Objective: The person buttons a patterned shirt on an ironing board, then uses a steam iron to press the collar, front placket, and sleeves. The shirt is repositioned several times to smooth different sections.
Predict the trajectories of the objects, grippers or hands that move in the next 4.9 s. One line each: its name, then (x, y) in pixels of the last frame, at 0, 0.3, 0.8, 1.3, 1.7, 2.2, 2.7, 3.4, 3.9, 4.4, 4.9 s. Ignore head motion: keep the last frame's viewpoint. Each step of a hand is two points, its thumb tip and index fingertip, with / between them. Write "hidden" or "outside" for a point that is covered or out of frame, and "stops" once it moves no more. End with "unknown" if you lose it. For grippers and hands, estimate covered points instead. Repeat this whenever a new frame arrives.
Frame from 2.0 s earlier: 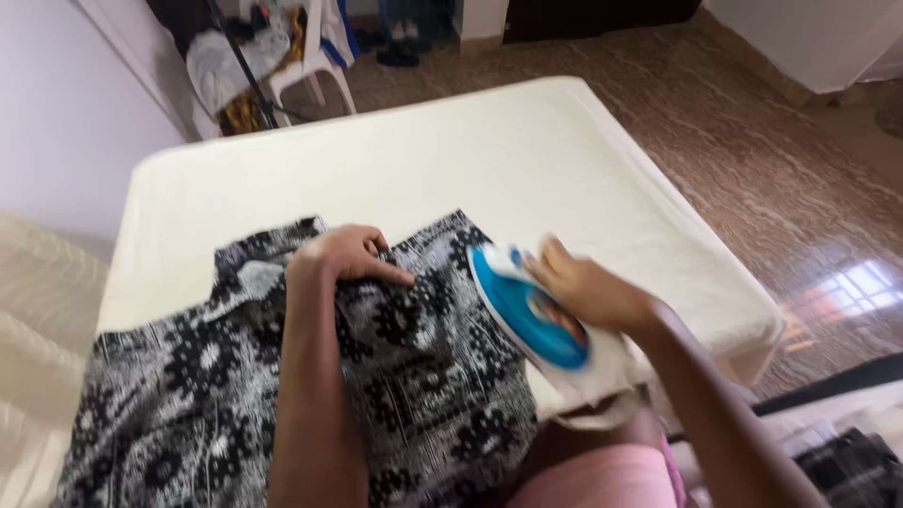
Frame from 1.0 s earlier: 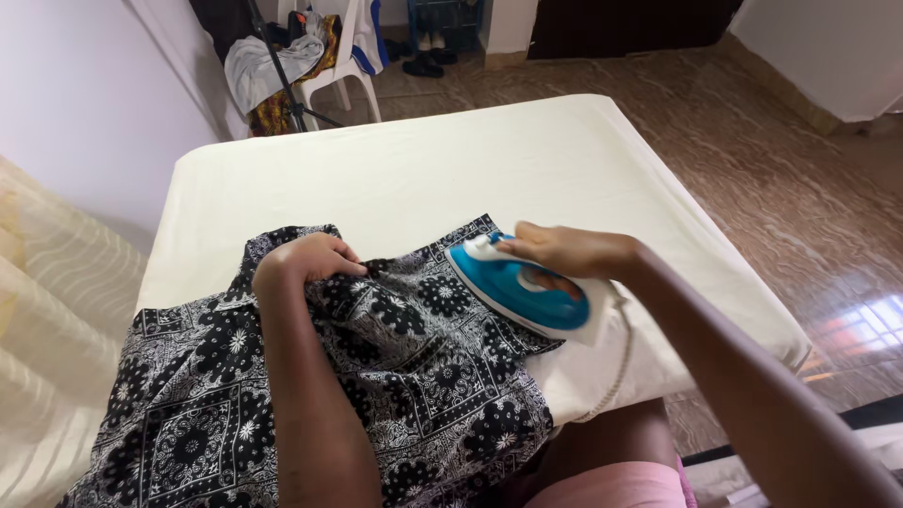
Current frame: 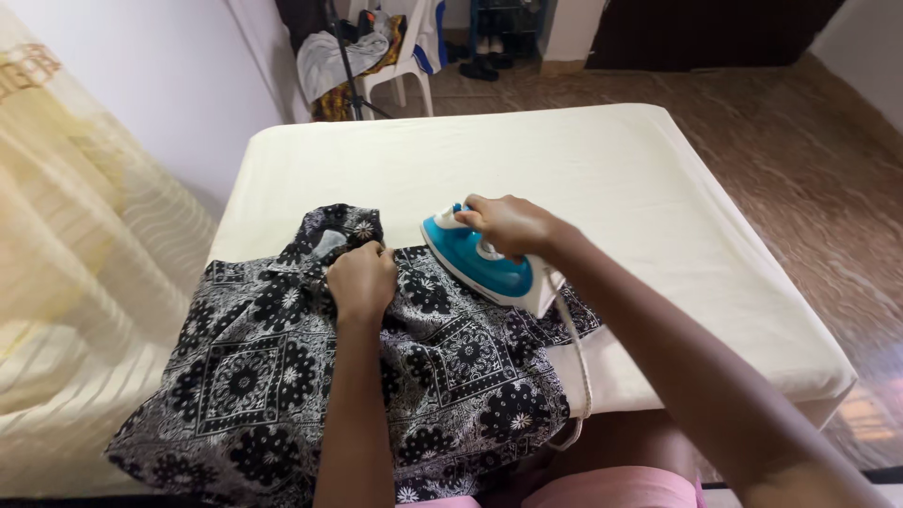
blue and white steam iron: (483, 258) (525, 304) (490, 288) (482, 284) (526, 316) (473, 250) (534, 312) (489, 233) (575, 278) (698, 254) (745, 232)
left hand: (389, 251)/(382, 260) (382, 248)/(380, 260) (386, 249)/(375, 257) (377, 244)/(369, 252) (379, 244)/(373, 254) (379, 249)/(373, 254) (379, 247)/(375, 257) (379, 247)/(374, 252) (379, 243)/(375, 251) (380, 242)/(372, 252) (382, 233)/(373, 244)
right hand: (462, 219)/(471, 221) (502, 268)/(500, 257) (462, 256)/(481, 253) (446, 256)/(466, 250) (505, 297)/(519, 276) (438, 227)/(463, 215) (509, 320)/(519, 273) (464, 244)/(481, 199) (549, 281)/(574, 244) (688, 236)/(723, 218) (732, 249)/(753, 247)

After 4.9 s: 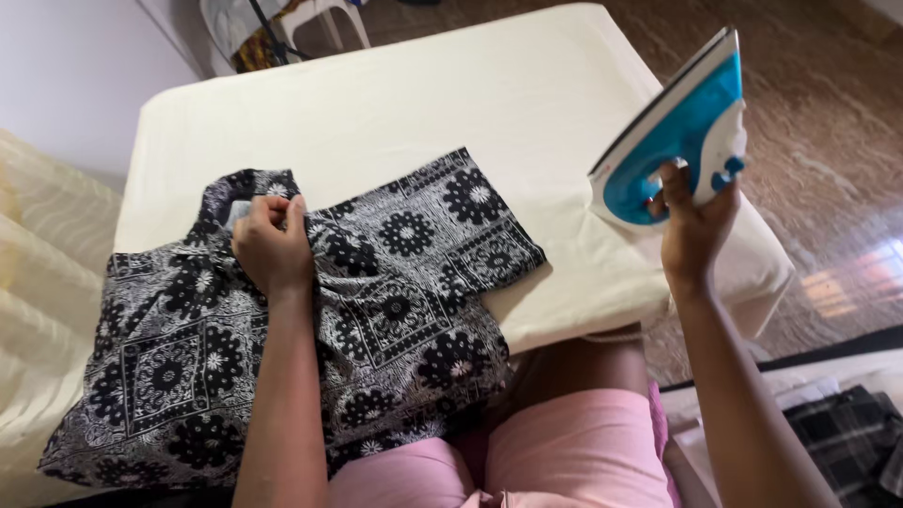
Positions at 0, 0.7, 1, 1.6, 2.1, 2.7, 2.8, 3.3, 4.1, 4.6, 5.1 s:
blue and white steam iron: (673, 147) (684, 175) stops
black and white patterned shirt: (289, 327) (280, 335) (277, 339) (286, 347) (295, 337) (303, 330) (301, 332) (287, 327) (292, 335) (334, 334) (295, 351)
left hand: (296, 201)/(290, 214) (290, 195)/(285, 208) (310, 200)/(299, 211) (457, 178)/(446, 165) (469, 133)/(468, 133) (531, 270)/(528, 255) (520, 272)/(525, 252) (477, 337)/(492, 308) (465, 385)/(468, 367) (378, 414)/(387, 392) (74, 472)/(3, 503)
right hand: (665, 167)/(686, 161) (695, 232)/(732, 231) (553, 279)/(554, 255) (543, 249)/(559, 248) (576, 238)/(571, 226) (722, 266)/(723, 253) (656, 271)/(650, 254) (553, 270)/(543, 255) (559, 290)/(571, 258) (599, 267)/(605, 239) (443, 314)/(470, 268)

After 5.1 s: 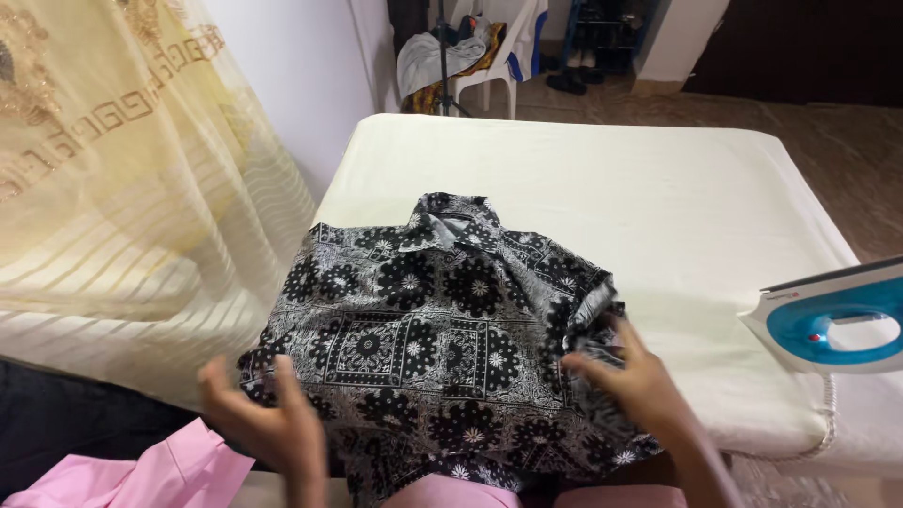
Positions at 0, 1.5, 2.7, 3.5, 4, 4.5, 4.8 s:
black and white patterned shirt: (440, 336) (583, 304) (605, 310) (596, 318) (568, 308) stops
left hand: (290, 358)/(243, 360) (459, 400)/(451, 379) (433, 379)/(406, 343) (362, 343)/(347, 328) (478, 406)/(456, 383) (532, 377)/(503, 340) (440, 338)/(432, 345)
right hand: (585, 351)/(614, 320) (720, 418)/(717, 444) (749, 456)/(808, 472) (609, 430)/(623, 398) (690, 418)/(735, 397) outside/(569, 506) (671, 434)/(655, 432)

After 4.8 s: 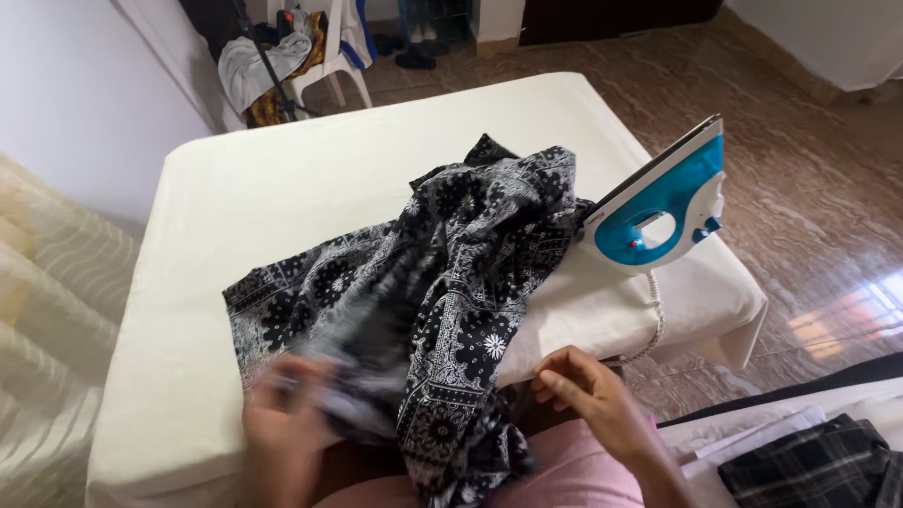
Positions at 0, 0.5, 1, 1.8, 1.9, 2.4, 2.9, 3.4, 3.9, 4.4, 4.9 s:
black and white patterned shirt: (430, 296) (339, 343) (350, 326) (282, 311) (283, 316) (286, 326) (292, 332) (300, 324) (314, 305) (322, 304) (334, 295)
left hand: (306, 371)/(302, 381) (203, 341)/(151, 331) (326, 277)/(313, 263) (348, 279)/(323, 253) (406, 303)/(377, 273) (431, 379)/(445, 361) (452, 298)/(451, 280) (499, 212)/(495, 208) (507, 172)/(509, 174) (507, 176)/(495, 186) (514, 183)/(503, 182)
right hand: (544, 377)/(535, 379) (537, 385)/(527, 384) (582, 307)/(544, 301) (508, 294)/(507, 272) (496, 297)/(492, 273) (480, 300)/(441, 272) (520, 343)/(509, 328) (507, 349)/(514, 329) (553, 287)/(567, 265) (551, 275)/(548, 256) (555, 254)/(567, 247)

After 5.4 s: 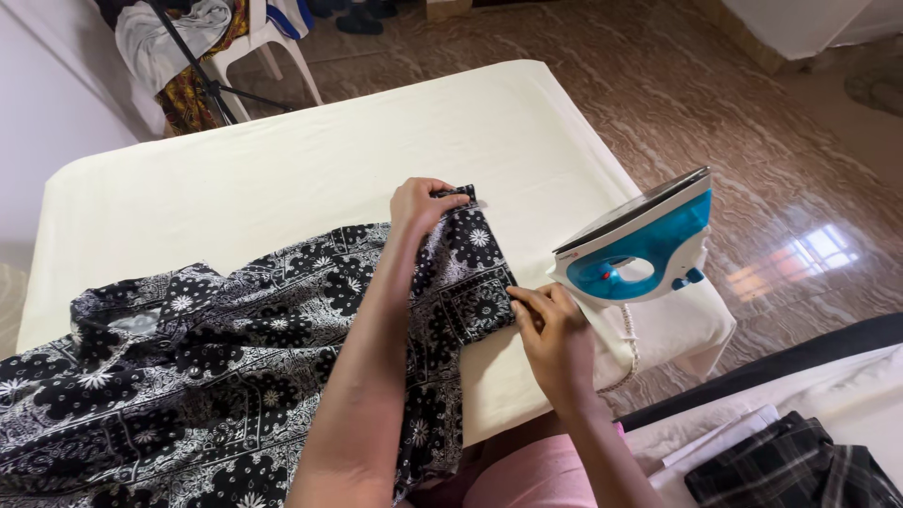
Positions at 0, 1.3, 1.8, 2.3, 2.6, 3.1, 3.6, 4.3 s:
blue and white steam iron: (639, 247) (505, 375) (482, 265) (512, 310) (487, 249) (432, 285) (401, 271) (390, 256)
black and white patterned shirt: (247, 370) (245, 379) (240, 393) (227, 396) (233, 389) (232, 386) (234, 394) (241, 394)
left hand: (467, 200)/(455, 199) (474, 207)/(458, 200) (400, 239)/(370, 234) (371, 222)/(358, 227) (360, 222)/(335, 246) (346, 226)/(324, 242) (314, 229)/(304, 239) (280, 204)/(286, 204)
right hand: (515, 306)/(512, 289) (524, 316)/(503, 333) (484, 215)/(485, 233) (511, 259)/(513, 280) (480, 197)/(490, 223) (421, 238)/(435, 262) (375, 228)/(401, 250) (357, 213)/(387, 245)

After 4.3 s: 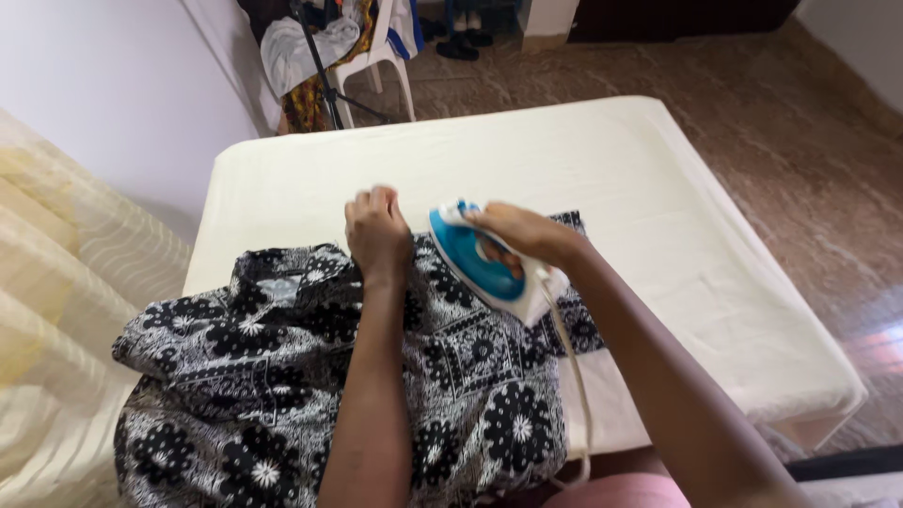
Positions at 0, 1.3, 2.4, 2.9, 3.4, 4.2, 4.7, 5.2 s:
blue and white steam iron: (492, 260) (597, 282) (587, 310) (572, 284) (573, 284) (650, 467) (586, 358) (641, 339)
black and white patterned shirt: (346, 370) (336, 368) (347, 360) (357, 371) (357, 374) (345, 369) (341, 372) (325, 378)
left hand: (390, 202)/(394, 203) (453, 233)/(446, 229) (501, 230)/(503, 209) (573, 415)/(552, 382) (504, 396)/(523, 363) (502, 401)/(523, 355) (502, 396)/(520, 365) (502, 404)/(516, 373)
right hand: (465, 216)/(488, 249) (599, 238)/(602, 245) (585, 266)/(589, 271) (566, 239)/(581, 261) (556, 237)/(575, 276) (642, 432)/(628, 390) (587, 311)/(597, 320) (650, 294)/(664, 315)

